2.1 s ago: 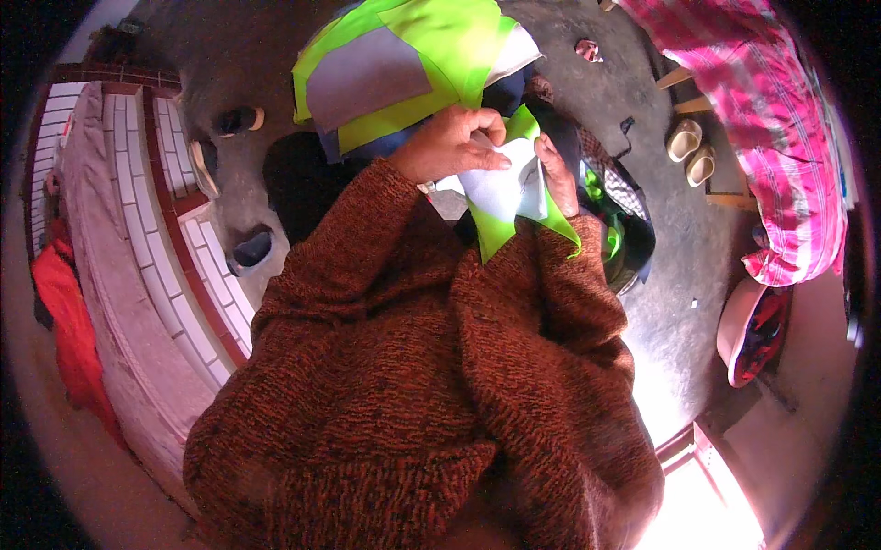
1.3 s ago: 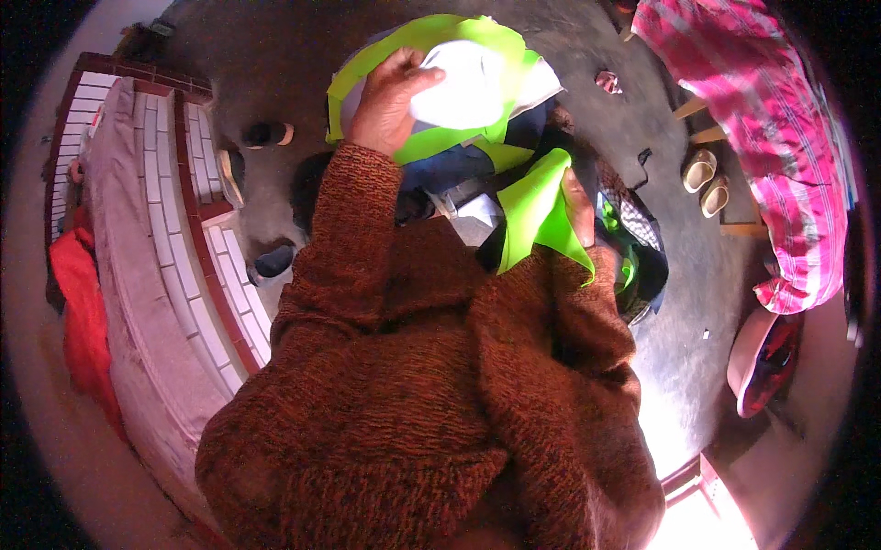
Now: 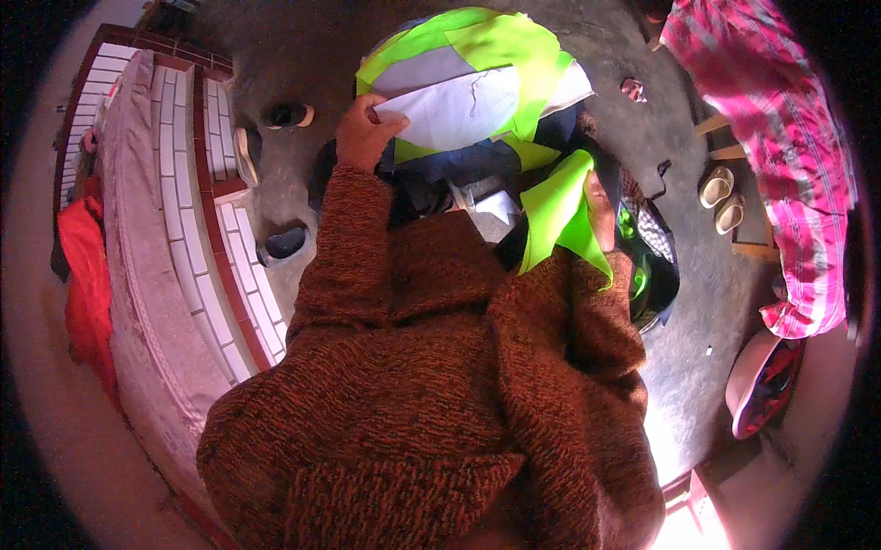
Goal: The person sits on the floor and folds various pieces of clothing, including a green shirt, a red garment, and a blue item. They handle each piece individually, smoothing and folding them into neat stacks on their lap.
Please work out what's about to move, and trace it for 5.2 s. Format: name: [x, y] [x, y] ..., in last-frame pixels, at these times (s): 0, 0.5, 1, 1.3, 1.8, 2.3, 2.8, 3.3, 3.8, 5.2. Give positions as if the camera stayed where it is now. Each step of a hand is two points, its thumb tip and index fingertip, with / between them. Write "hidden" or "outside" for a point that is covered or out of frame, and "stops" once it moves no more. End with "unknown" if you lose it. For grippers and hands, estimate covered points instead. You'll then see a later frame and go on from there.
neon green fabric piece: [557, 206] [549, 207] [545, 197] [539, 168] [558, 179] [551, 168] [469, 110] [448, 39] [433, 53] hidden
pointed neon green fabric piece: hidden hidden hidden [550, 232] [565, 237] [546, 226] [543, 212] [545, 211] [546, 212] [543, 193]
left hand: [401, 120]/[383, 104] [412, 101]/[394, 87] [535, 171]/[547, 169] [521, 161]/[528, 131] [556, 234]/[554, 149] [531, 176]/[533, 169] [445, 92]/[451, 79] [421, 30]/[426, 32] [396, 66]/[392, 61] [528, 165]/[534, 156]
right hand: [587, 176]/[571, 168] [587, 174]/[568, 162] [588, 178]/[566, 156] [557, 204]/[557, 160] [563, 204]/[558, 171] [553, 191]/[552, 168] [563, 182]/[553, 181] [565, 183]/[556, 181] [564, 182]/[557, 177] [555, 191]/[549, 165]

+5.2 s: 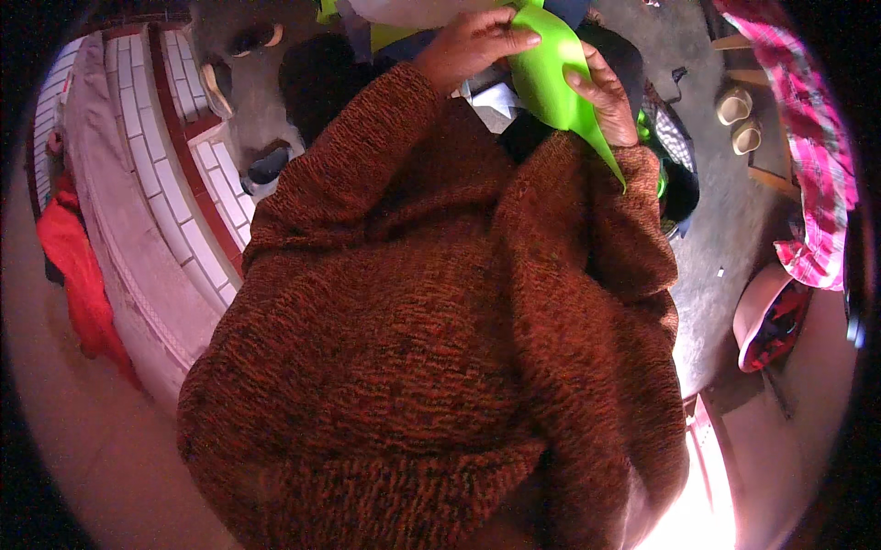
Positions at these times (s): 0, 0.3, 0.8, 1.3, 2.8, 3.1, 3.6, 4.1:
pointed neon green fabric piece: [553, 76] [521, 48] outside outside outside stops
left hand: [534, 41]/[539, 34] [494, 2]/outside outside unknown
right hand: [570, 72]/[559, 44] [565, 88]/[555, 50] [579, 63]/[559, 56] [579, 65]/[559, 55] [688, 135]/[681, 121] [683, 215]/[681, 209] [617, 176]/[616, 175] [648, 186]/[645, 181]

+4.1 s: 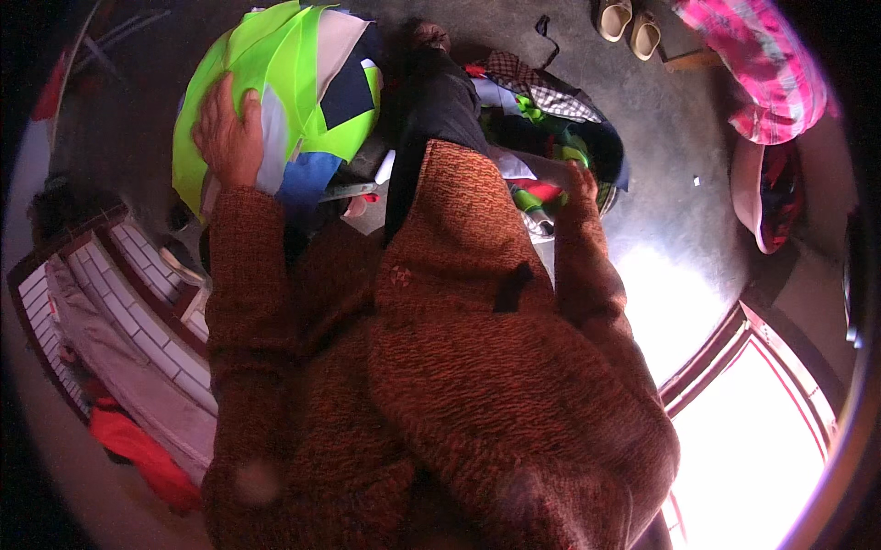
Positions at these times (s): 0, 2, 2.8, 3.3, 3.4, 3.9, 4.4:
large gray fabric piece: [537, 168] [393, 161] [396, 147] [271, 107] [185, 54] [246, 113] [260, 102]
left hand: [251, 96]/[228, 74] [334, 144]/[360, 124] [365, 180]/[373, 139] [226, 138]/[221, 68] [155, 114]/[149, 48] [210, 136]/[185, 109] [223, 101]/[200, 82]
right hand: [568, 162]/[565, 157] [454, 177]/[467, 148] [504, 143]/[506, 138] outside outside [300, 116]/[305, 115] [313, 106]/[308, 102]

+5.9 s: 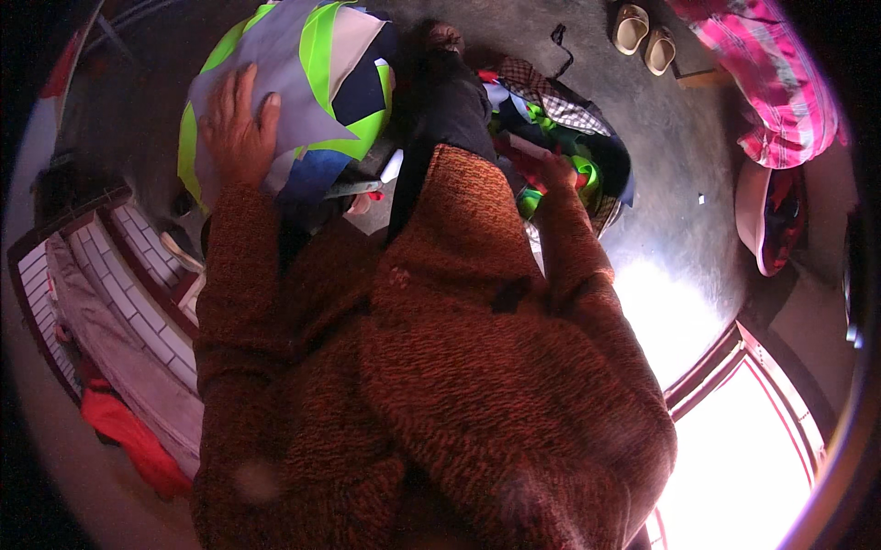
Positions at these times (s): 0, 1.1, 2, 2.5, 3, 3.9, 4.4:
dark green fabric strip: hidden hidden hidden [571, 148] [572, 160] [528, 166] [391, 190]
left hand: [273, 97]/[253, 66] [275, 92]/[256, 61] [273, 92]/[256, 62] [268, 94]/[250, 66] [276, 90]/[256, 61] [276, 94]/[243, 67] [444, 198]/[410, 121]
right hand: [537, 159]/[541, 160] [558, 165]/[571, 144] [504, 191]/[506, 176] [569, 168]/[593, 152] [568, 179]/[580, 173] [547, 159]/[513, 156] [296, 316]/[310, 298]

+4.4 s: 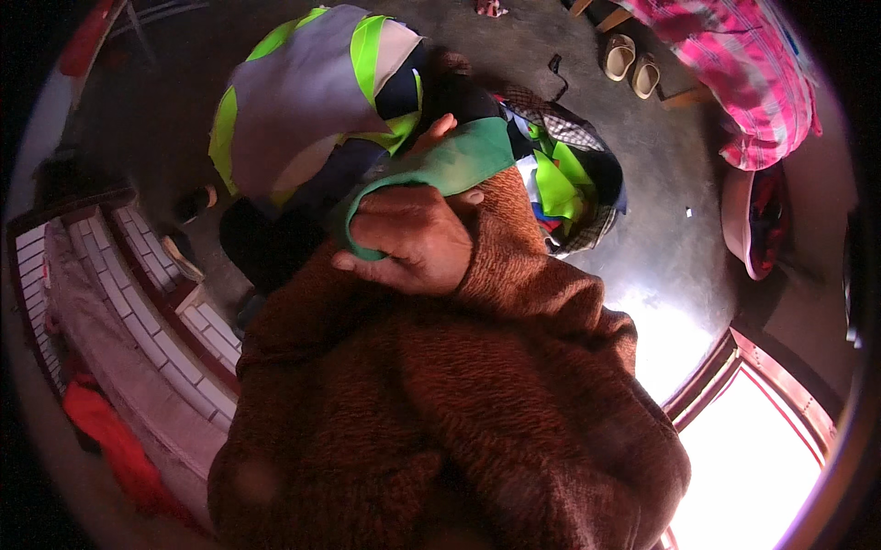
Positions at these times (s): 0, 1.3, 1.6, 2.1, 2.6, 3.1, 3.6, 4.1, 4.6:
dark green fabric strip: [434, 168] [423, 158] [442, 148] [439, 150] [436, 149] [438, 146] [439, 116] [312, 78] [322, 99]
left hand: [472, 185]/[446, 117] [350, 167]/[338, 140] [350, 163]/[343, 133] [341, 172]/[357, 148] [343, 166]/[347, 142] [360, 170]/[355, 145] [356, 121]/[369, 90] [178, 148]/[199, 111] [211, 170]/[203, 164]
right hand: [347, 264]/[364, 245] [506, 154]/[506, 140] [573, 127]/[570, 123] [538, 161]/[534, 152] [537, 154]/[533, 135] [534, 137]/[546, 130] [527, 162]/[523, 156] [536, 167]/[521, 168] [551, 181]/[541, 182]

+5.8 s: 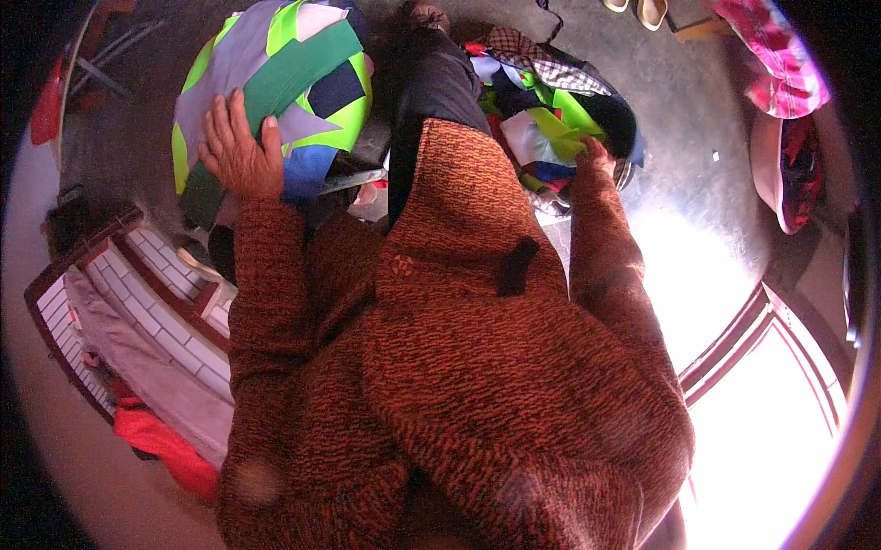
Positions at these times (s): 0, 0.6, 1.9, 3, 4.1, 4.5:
neon green fabric piece: [562, 131] [571, 110] [330, 146] [211, 126] [198, 97] [198, 97]
small neon green fabric scrap: [581, 117] [616, 93] outside [574, 121] stops
left hand: [273, 115]/[239, 89] [277, 114]/[241, 90] [280, 148]/[318, 107] [197, 161]/[185, 147] [228, 113]/[209, 98] [225, 116]/[207, 100]
right hand: [573, 153]/[578, 134] [633, 103]/[602, 81] [415, 96]/[427, 28] [437, 123]/[431, 97] [553, 96]/[551, 89] [556, 161]/[565, 148]

